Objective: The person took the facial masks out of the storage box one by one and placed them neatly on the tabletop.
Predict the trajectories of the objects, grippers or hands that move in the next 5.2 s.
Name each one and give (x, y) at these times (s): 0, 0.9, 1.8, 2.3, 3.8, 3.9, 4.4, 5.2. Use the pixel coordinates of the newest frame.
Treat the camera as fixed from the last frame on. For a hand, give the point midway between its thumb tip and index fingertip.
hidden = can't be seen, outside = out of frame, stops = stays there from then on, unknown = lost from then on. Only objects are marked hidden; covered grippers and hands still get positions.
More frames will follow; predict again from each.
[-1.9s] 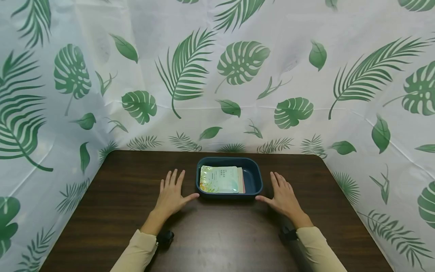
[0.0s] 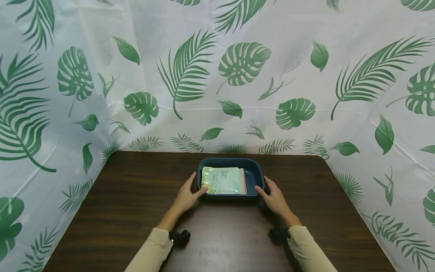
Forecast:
dark blue storage box: (231, 179) (230, 179) (221, 180) (206, 181) (182, 182) stops
green facial mask packet: (221, 181) (221, 181) (211, 182) (198, 183) (174, 185) stops
left hand: (208, 179) (209, 179) (198, 180) (183, 182) (156, 182) stops
right hand: (267, 181) (265, 181) (255, 183) (240, 185) (220, 185) (220, 185) (222, 185) (216, 174)

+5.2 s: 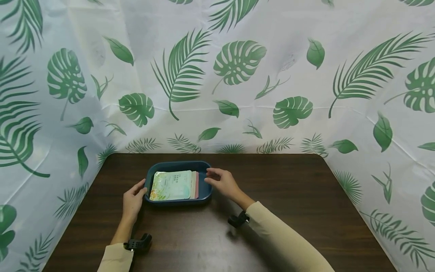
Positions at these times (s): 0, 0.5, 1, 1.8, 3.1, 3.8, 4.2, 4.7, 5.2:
green facial mask packet: (171, 185) (171, 185) (171, 185) (171, 185) (172, 183) (176, 176) (182, 172) (202, 163) (223, 157)
right hand: (213, 175) (203, 173) (198, 176) (196, 179) (196, 178) (200, 172) (207, 167) (227, 160) (247, 155)

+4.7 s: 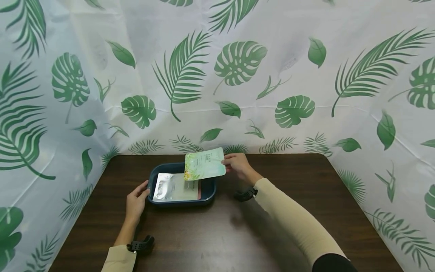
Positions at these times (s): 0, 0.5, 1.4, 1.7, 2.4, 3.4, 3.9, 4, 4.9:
green facial mask packet: (205, 164) (225, 158) (236, 163) (236, 165) stops
right hand: (229, 160) (249, 155) (258, 161) (258, 162) (262, 162) (244, 156) (231, 156) (229, 156) (208, 168)

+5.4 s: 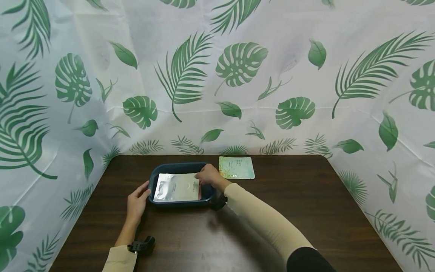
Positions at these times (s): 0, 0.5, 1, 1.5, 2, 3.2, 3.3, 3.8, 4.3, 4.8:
silvery cream facial mask packet: (177, 187) (178, 187) (176, 187) (176, 186) (177, 184) (192, 172) (195, 170) (207, 164) (219, 161) (231, 158)
right hand: (204, 178) (203, 182) (202, 182) (201, 180) (202, 178) (218, 165) (221, 164) (232, 159) (245, 155) (256, 154)

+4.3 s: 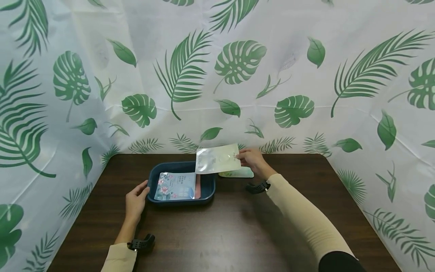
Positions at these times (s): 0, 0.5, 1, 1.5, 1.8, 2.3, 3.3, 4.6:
silvery cream facial mask packet: (218, 159) (230, 157) (244, 158) (257, 163) (265, 166) (271, 168) stops
right hand: (244, 154) (255, 153) (269, 156) (280, 161) (288, 164) (295, 165) (297, 165) (280, 157)

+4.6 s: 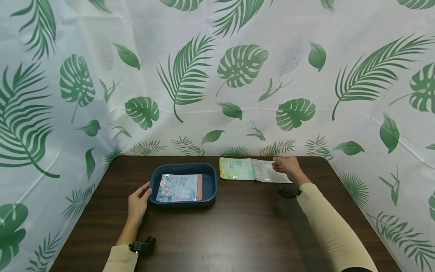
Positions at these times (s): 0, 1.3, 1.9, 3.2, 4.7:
right hand: (281, 159) (262, 153) (252, 154) (225, 161) (203, 176)

